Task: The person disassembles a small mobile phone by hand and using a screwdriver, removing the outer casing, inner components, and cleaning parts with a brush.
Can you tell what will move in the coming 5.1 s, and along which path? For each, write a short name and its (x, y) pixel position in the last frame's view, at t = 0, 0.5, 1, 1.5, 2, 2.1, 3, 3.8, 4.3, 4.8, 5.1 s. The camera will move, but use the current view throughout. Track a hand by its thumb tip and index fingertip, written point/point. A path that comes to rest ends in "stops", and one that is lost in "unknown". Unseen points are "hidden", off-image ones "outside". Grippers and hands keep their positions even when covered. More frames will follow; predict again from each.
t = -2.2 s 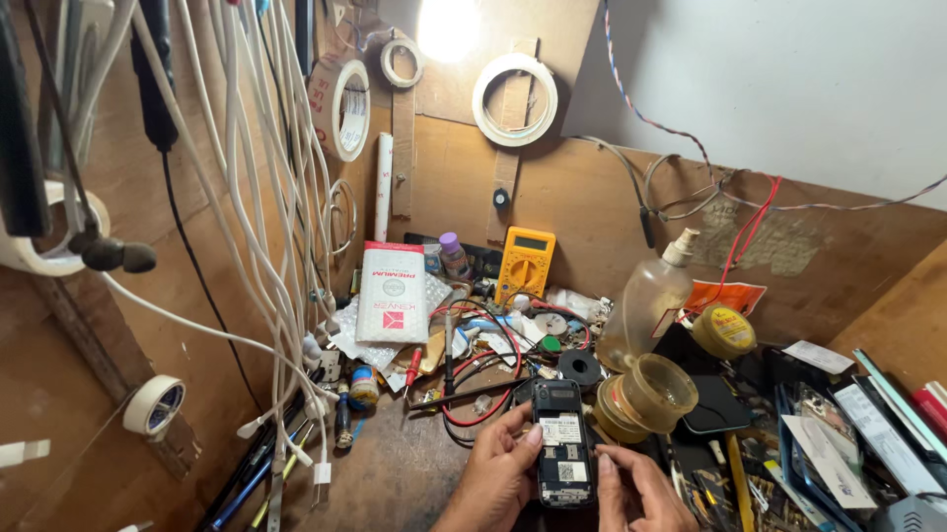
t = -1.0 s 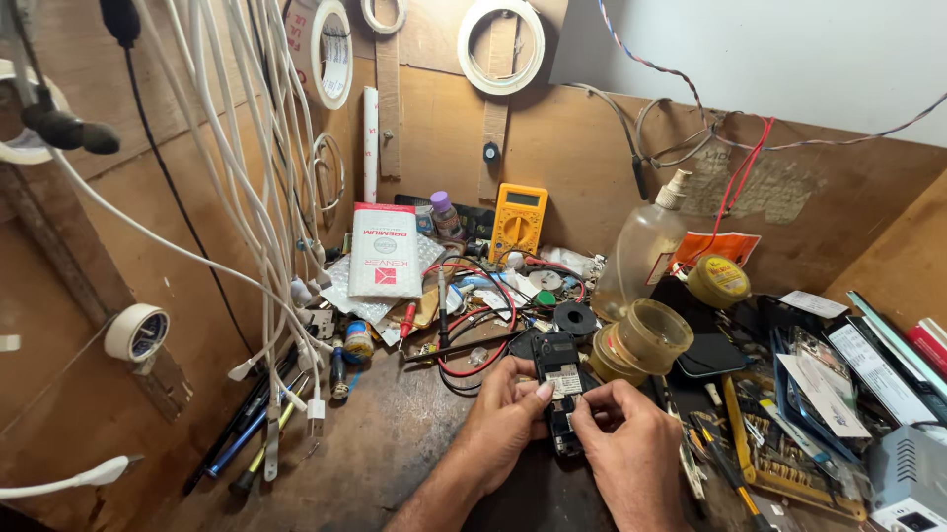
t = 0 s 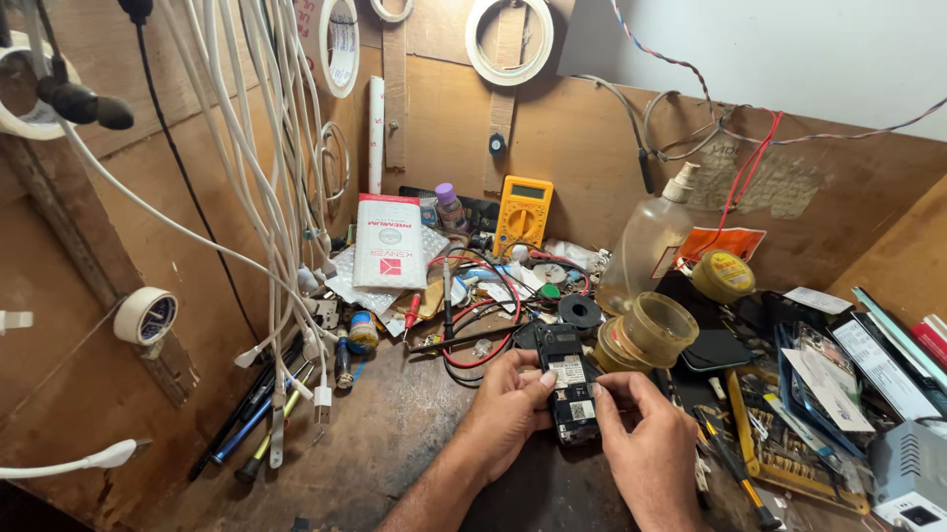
small black mobile phone with open back: (567, 384) (566, 383) (569, 386) (564, 351) (566, 357) (581, 352) (688, 357) (690, 358) (686, 358) (672, 356) (667, 358)
dark grey phone back cover: hidden hidden hidden hidden hidden hidden (589, 383) (572, 378) (554, 297) (560, 300) (561, 301)
left hand: (550, 371)/(553, 359) (550, 370)/(551, 356) (551, 373)/(550, 358) (540, 341)/(544, 329) (537, 338)/(565, 331) (533, 334)/(565, 331) (596, 328)/(571, 325) (518, 336)/(508, 337) (502, 278)/(491, 272) (517, 292)/(503, 290) (513, 279)/(501, 292)
right hand: (597, 390)/(603, 384) (586, 404)/(591, 383) (581, 409)/(585, 388) (583, 369)/(586, 361) (571, 382)/(582, 364) (598, 364)/(609, 354) (706, 372)/(697, 366) (713, 374)/(703, 367) (710, 374)/(701, 368) (695, 368)/(687, 364) (689, 370)/(684, 366)

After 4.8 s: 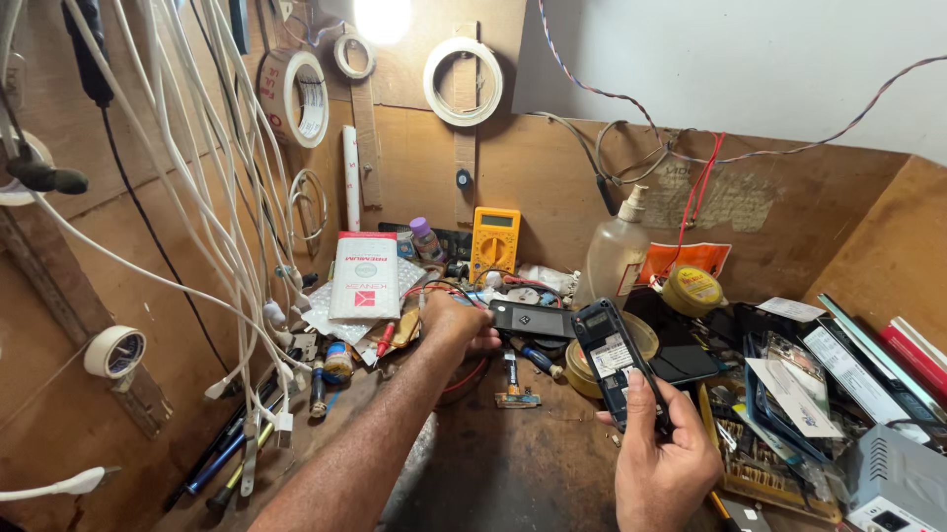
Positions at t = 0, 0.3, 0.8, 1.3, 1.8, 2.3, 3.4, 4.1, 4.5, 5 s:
small black mobile phone with open back: (617, 365) (613, 367) (568, 365) (556, 364) (546, 361) (541, 365) (528, 363) stops
left hand: (489, 314)/(476, 312) (483, 301)/(473, 315) (547, 362)/(562, 373) (535, 358)/(546, 361) (531, 363)/(542, 354) (524, 363)/(539, 351) (517, 366)/(529, 350) stops
right hand: (636, 375)/(633, 372) (632, 377)/(632, 374) (595, 376)/(580, 379) (575, 380)/(575, 374) (568, 383)/(569, 376) (568, 388)/(574, 379) (553, 379)/(569, 377) (563, 392)/(560, 377) (554, 397)/(552, 375) (550, 406)/(548, 377)

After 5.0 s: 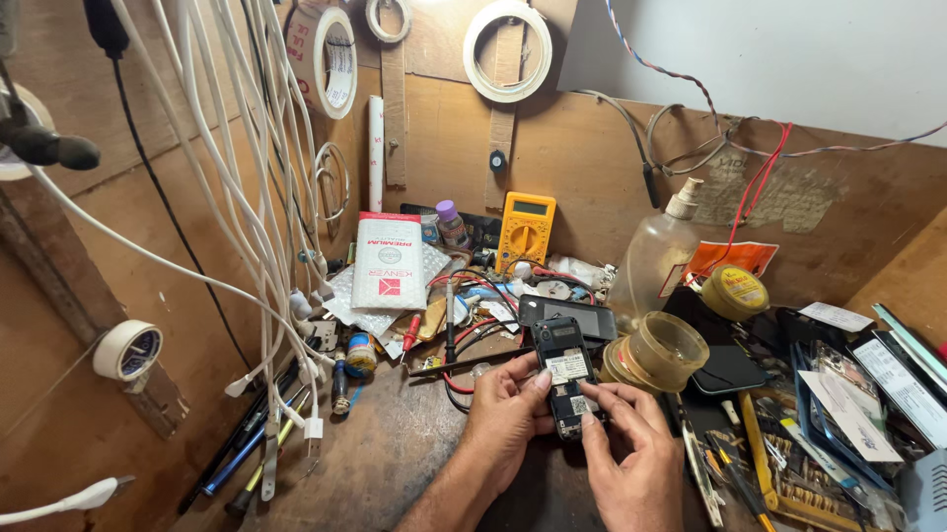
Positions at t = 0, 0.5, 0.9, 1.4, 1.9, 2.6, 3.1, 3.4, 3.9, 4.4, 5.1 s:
small black mobile phone with open back: (567, 377) (568, 377) (574, 385) (574, 395) (551, 414) (536, 420) (526, 454) (526, 454) (526, 454) (540, 388) (540, 346)
yellow screwdriver with black cap: (268, 458) (268, 458) (268, 458) (268, 458) (268, 458) (268, 458) (303, 450) (425, 414) (626, 354) (579, 412) (638, 393)
left hand: (549, 372)/(561, 355) (544, 368)/(558, 360) (554, 376)/(567, 372) (554, 379)/(557, 370) (524, 394)/(520, 377) outside/(274, 463) outside/(263, 470) outside/(305, 486) (479, 391)/(476, 360) (537, 390)/(526, 395) (502, 320)/(556, 315)
right hand: (589, 419)/(586, 386) (608, 407)/(607, 386) (561, 421)/(604, 378) (560, 431)/(605, 389) (542, 442)/(580, 391) (520, 444)/(547, 405) (433, 481)/(439, 435) (405, 515)/(413, 440) (596, 379)/(593, 355) (559, 414)/(574, 402) (637, 386)/(656, 375)

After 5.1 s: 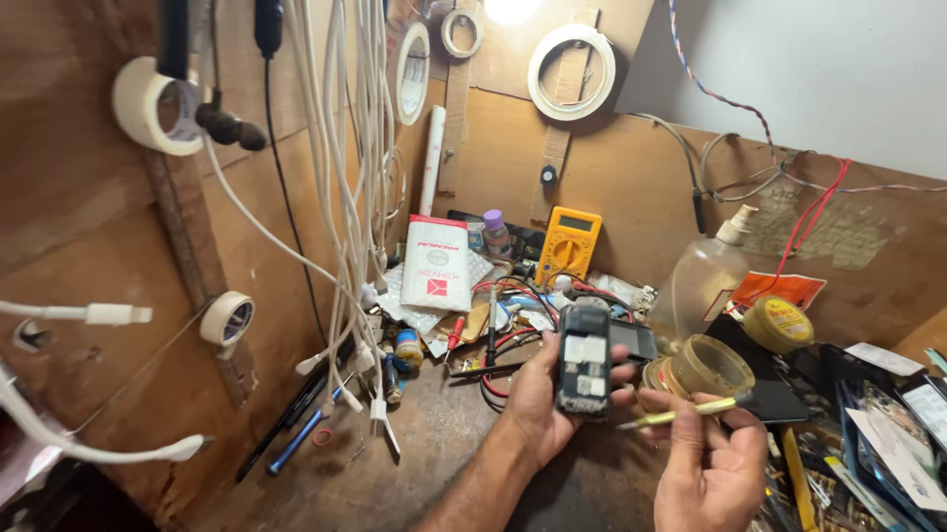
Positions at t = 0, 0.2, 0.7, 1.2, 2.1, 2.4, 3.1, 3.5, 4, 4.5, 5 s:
small black mobile phone with open back: (584, 358) (582, 368) (575, 364) (574, 366) (577, 366) (574, 368) (575, 370) (577, 370) (586, 379) (605, 412) (609, 414)
yellow screwdriver with black cap: (685, 412) (674, 397) (605, 388) (590, 386) (662, 397) (641, 396) (633, 396) (633, 401) (679, 411) (709, 387) (689, 334)
left hand: (547, 328)/(601, 329) (548, 346)/(586, 343) (547, 344)/(578, 337) (547, 346)/(576, 339) (546, 343)/(575, 335) (545, 343)/(574, 335) (544, 348)/(575, 341) (548, 345)/(579, 339) (569, 350)/(584, 336) (605, 374)/(612, 346) (614, 380)/(621, 349)
right hand: (685, 404)/(705, 396) (660, 396)/(710, 376) (596, 400)/(646, 355) (574, 407)/(620, 348) (646, 401)/(709, 357) (627, 406)/(676, 359) (630, 397)/(665, 356) (641, 398)/(675, 354) (682, 410)/(744, 374) (711, 383)/(777, 353) (689, 338)/(739, 298)

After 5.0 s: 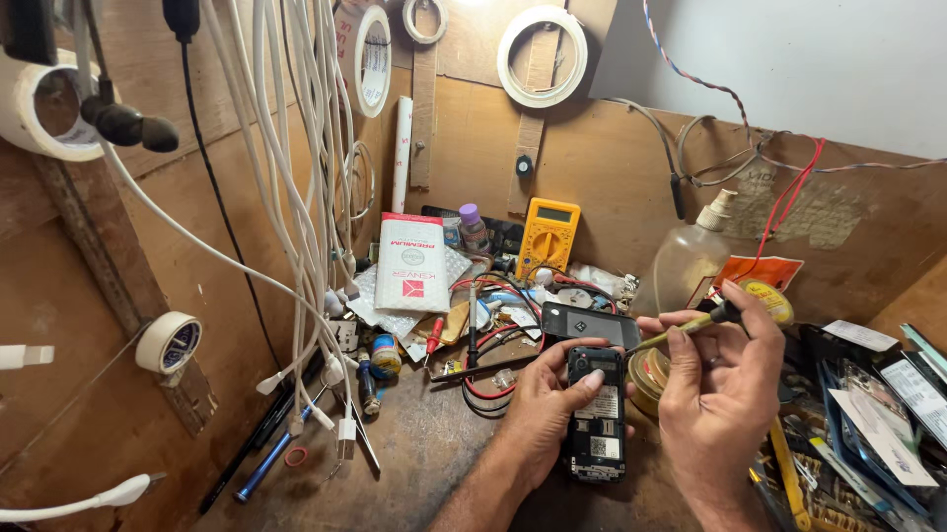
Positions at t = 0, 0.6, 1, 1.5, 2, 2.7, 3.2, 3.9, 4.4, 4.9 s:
small black mobile phone with open back: (596, 412) (592, 416) (596, 421) (599, 425) (598, 426) (597, 428) stops
yellow screwdriver with black cap: (678, 331) (652, 333) (660, 338) (663, 346) (661, 343) (625, 340) (596, 338) (599, 341) (598, 341) (609, 344)
left hand: (600, 377)/(606, 343) (600, 378)/(607, 350) (605, 382)/(614, 355) (609, 387)/(617, 360) (608, 390)/(614, 360) (606, 392)/(608, 362) stops
right hand: (676, 332)/(727, 288) (635, 343)/(674, 299) (634, 349)/(680, 303) (660, 340)/(698, 293) (644, 353)/(692, 298) (617, 348)/(655, 298) (584, 348)/(609, 296) (594, 336)/(614, 292) (598, 340)/(613, 291) (602, 335)/(620, 292)

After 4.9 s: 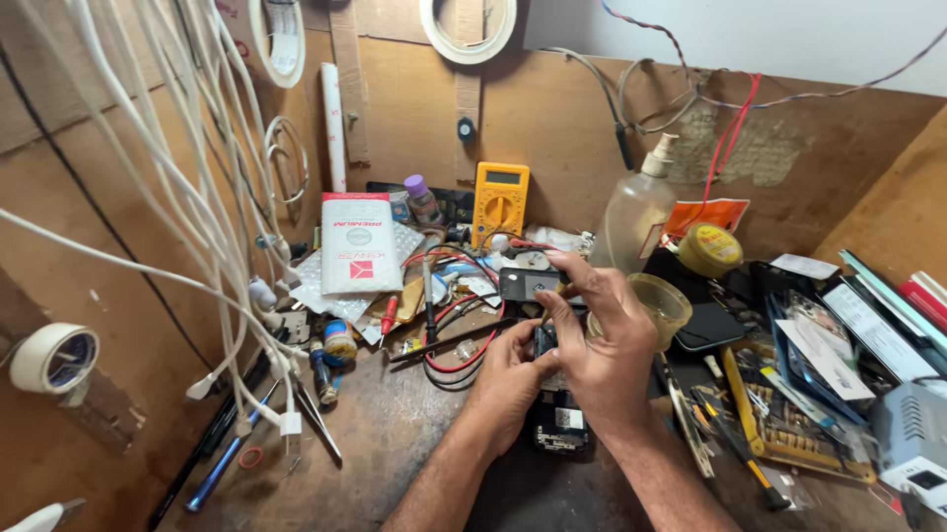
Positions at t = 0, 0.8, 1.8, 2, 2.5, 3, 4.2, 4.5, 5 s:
small black mobile phone with open back: (558, 395) (560, 396) (557, 395) (557, 393) (550, 377) (547, 363) (556, 367) (556, 367) (546, 346)
yellow screwdriver with black cap: (552, 303) (562, 313) (558, 299) (560, 296) (550, 294) (564, 284) (550, 288) (554, 279) (653, 274)
left hand: (565, 356)/(563, 329) (563, 353)/(565, 330) (560, 349)/(561, 330) (559, 350)/(562, 327) (552, 336)/(554, 326) (553, 344)/(553, 311) (560, 348)/(558, 314) (559, 352)/(560, 319) (544, 329)/(547, 309)
right hand: (545, 295)/(557, 248) (561, 299)/(572, 252) (546, 302)/(567, 254) (556, 295)/(574, 243) (547, 292)/(571, 247) (545, 293)/(579, 246) (546, 269)/(553, 224) (550, 274)/(555, 223) (633, 284)/(670, 239)

